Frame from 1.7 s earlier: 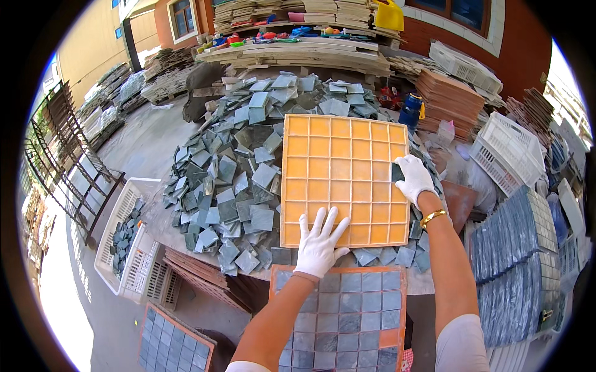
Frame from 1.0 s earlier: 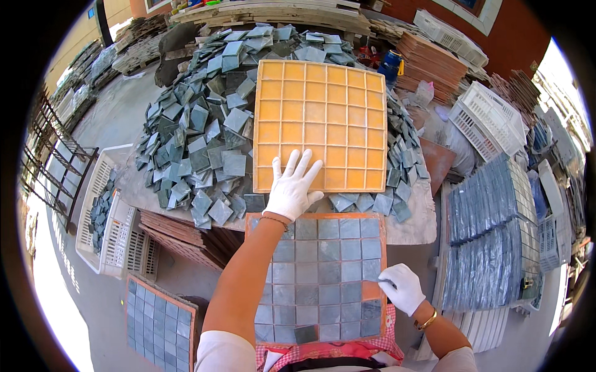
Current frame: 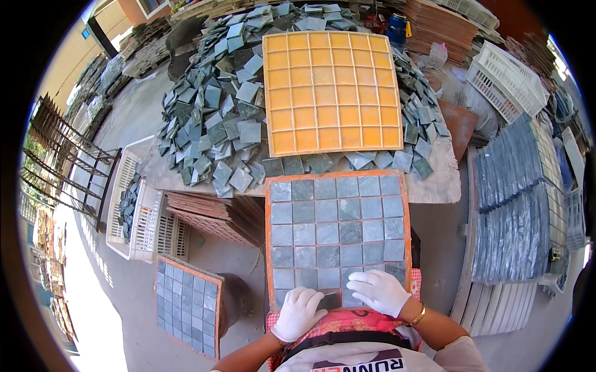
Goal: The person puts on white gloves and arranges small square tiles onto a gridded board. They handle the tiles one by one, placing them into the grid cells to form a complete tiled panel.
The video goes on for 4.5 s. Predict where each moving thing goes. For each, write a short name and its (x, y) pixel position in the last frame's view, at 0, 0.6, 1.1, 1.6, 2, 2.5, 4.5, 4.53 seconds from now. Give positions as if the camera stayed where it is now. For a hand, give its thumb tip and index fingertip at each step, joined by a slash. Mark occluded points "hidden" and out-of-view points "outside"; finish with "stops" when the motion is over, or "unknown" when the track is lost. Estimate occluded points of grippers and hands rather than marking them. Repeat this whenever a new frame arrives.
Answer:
dark square stone tile: (331, 300) (308, 301) hidden hidden hidden hidden hidden hidden
left hand: (324, 313)/(323, 296) (305, 308)/(301, 298) (312, 305)/(311, 296) (361, 282)/(343, 243) (389, 260)/(381, 220) (410, 256)/(404, 216) (310, 210)/(281, 184) (312, 212)/(284, 186)
right hand: (355, 294)/(351, 285) (335, 314)/(338, 310) (322, 311)/(322, 303) (424, 238)/(435, 218) (422, 237)/(411, 227) (417, 240)/(407, 232) (418, 238)/(415, 233) (420, 238)/(416, 234)

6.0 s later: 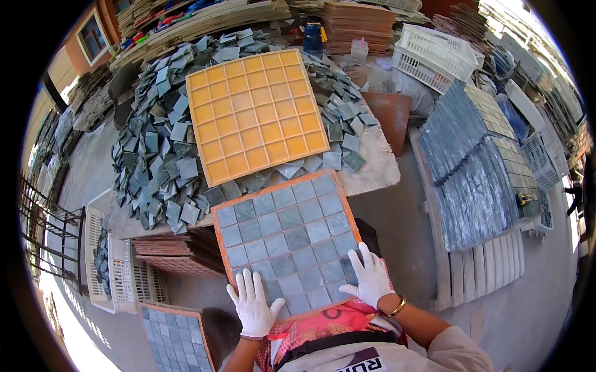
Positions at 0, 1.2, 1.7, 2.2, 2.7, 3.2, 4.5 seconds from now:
orange tray filled with gray tiles: (290, 247) (299, 246) (257, 263) (192, 343) (189, 342) (194, 341) (170, 333)
left hand: (282, 302)/(254, 276) (247, 307)/(246, 295) (246, 333)/(253, 324) outside outside outside (162, 357)/(160, 353)
right hand: (343, 287)/(353, 252) (368, 259)/(374, 260) (320, 253)/(319, 244) (199, 311)/(201, 306) (186, 319)/(188, 312) (214, 283)/(208, 279) (297, 175)/(288, 176)

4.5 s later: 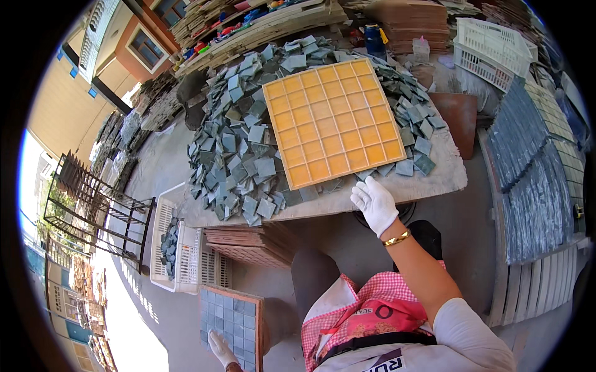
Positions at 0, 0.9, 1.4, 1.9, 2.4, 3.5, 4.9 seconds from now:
yellow grid tray: (333, 121) (360, 220) (367, 249) (361, 244) stops
bunch of loose gray tiles: hidden hidden hidden (312, 153) (308, 145) (333, 169) (357, 229)
left hand: (211, 334)/(211, 331) (313, 283)/(316, 267) (321, 294)/(325, 288) (280, 200)/(247, 180) (288, 146)/(266, 133) (329, 172)/(312, 151) (346, 219)/(335, 197)
right hand: (369, 177)/(360, 178) (380, 286)/(376, 281) (442, 279)/(423, 284) (383, 174)/(384, 145) (314, 117)/(321, 99) (333, 148)/(325, 132) (351, 234)/(351, 215)

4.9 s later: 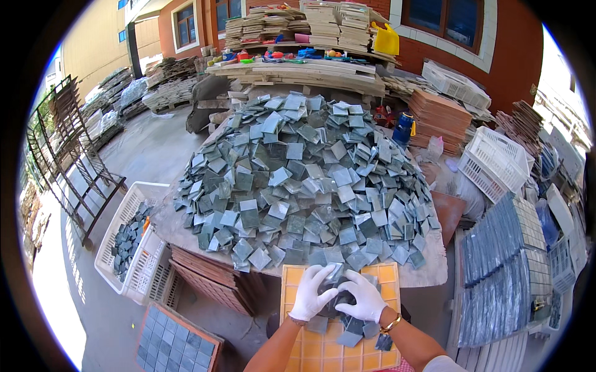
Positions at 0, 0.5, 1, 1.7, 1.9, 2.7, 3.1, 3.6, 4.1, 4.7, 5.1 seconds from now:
dark square stone tile: hidden hidden hidden (333, 363) (333, 363) (334, 361) (300, 366) (289, 366) (287, 363) hidden hidden
square gray stone tile: hidden hidden hidden hidden hidden (304, 346) (304, 346) (304, 346) (304, 346) (306, 348) (311, 370)
dark square stone tile: hidden hidden hidden hidden hidden hidden hidden (353, 322) (353, 322) (354, 321) (371, 358)
left hand: (338, 293)/(333, 270) (330, 340)/(326, 318) (332, 277)/(328, 252) outside/(312, 355) (330, 368)/(313, 339) (341, 368)/(332, 353) outside/(302, 354) outside/(287, 359) outside/(280, 356) (311, 352)/(298, 331) outside/(309, 362)
right hand: (337, 307)/(342, 290) (343, 353)/(342, 339) (337, 278)/(338, 253) (384, 352)/(392, 331) (354, 368)/(354, 346) (349, 336)/(362, 313) (352, 328)/(364, 307) (398, 363)/(391, 347) (382, 368)/(387, 354) (341, 342)/(350, 318) (371, 365)/(368, 350)

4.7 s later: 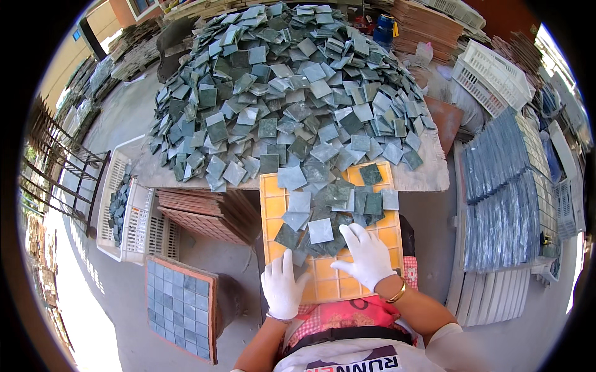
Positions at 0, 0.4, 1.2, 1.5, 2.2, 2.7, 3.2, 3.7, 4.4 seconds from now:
square gray stone tile: (298, 272) (307, 298) (308, 291) stops
dark square stone tile: (348, 234) (372, 279) (372, 284) stops
dark square stone tile: hidden (350, 240) (349, 238) (352, 260) (351, 287) stops
pale gray square tile: (320, 231) (320, 231) (320, 231) (320, 231) (321, 234) (327, 292) (326, 286) (326, 284) (329, 290)
dark square stone tile: hidden hidden hidden hidden hidden (331, 244) (351, 252) (348, 265) (346, 263)
left hand: (307, 276)/(288, 252) (309, 312)/(304, 288) (319, 305)/(317, 279) (310, 309)/(315, 287) (320, 250)/(320, 220) (322, 307)/(325, 284) (323, 299)/(320, 284) (322, 283)/(322, 277) (329, 306)/(336, 282)
right hand: (336, 261)/(343, 231) (374, 289)/(369, 269) (349, 251)/(355, 230) (355, 272)/(355, 250) (342, 275)/(338, 250) (332, 254)/(328, 232) (358, 255)/(355, 246) (352, 274)/(349, 255) (340, 268)/(340, 249)

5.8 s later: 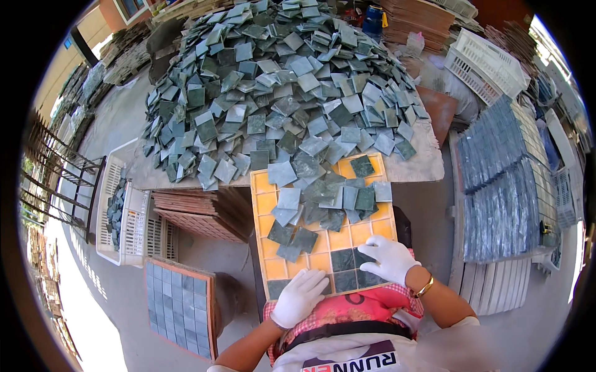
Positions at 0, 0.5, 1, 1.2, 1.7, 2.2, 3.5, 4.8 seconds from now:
square gray stone tile: (304, 240) (309, 240) (315, 267) (324, 265) stops
square gray stone tile: hidden hidden (331, 226) (353, 241) (389, 250) (383, 251) stops
square gray stone tile: (289, 252) (289, 252) (289, 252) (289, 252) (289, 252) (294, 250) (278, 269) (283, 269)
dark square stone tile: hidden hidden hidden hidden (362, 216) (362, 217) (342, 229) (342, 229)
left hand: (322, 299)/(327, 279) (308, 257)/(310, 231) (315, 283)/(314, 256) (324, 283)/(322, 254) (316, 279)/(320, 256) (293, 263)/(294, 237) (272, 268)/(274, 257) (305, 305)/(301, 279)
right hand: (363, 266)/(362, 249) (324, 246)/(325, 227) (333, 237)/(338, 217) (357, 253)/(356, 228) (391, 261)/(389, 242) (366, 229)/(365, 203) (310, 269)/(309, 260) (298, 248)/(279, 229)

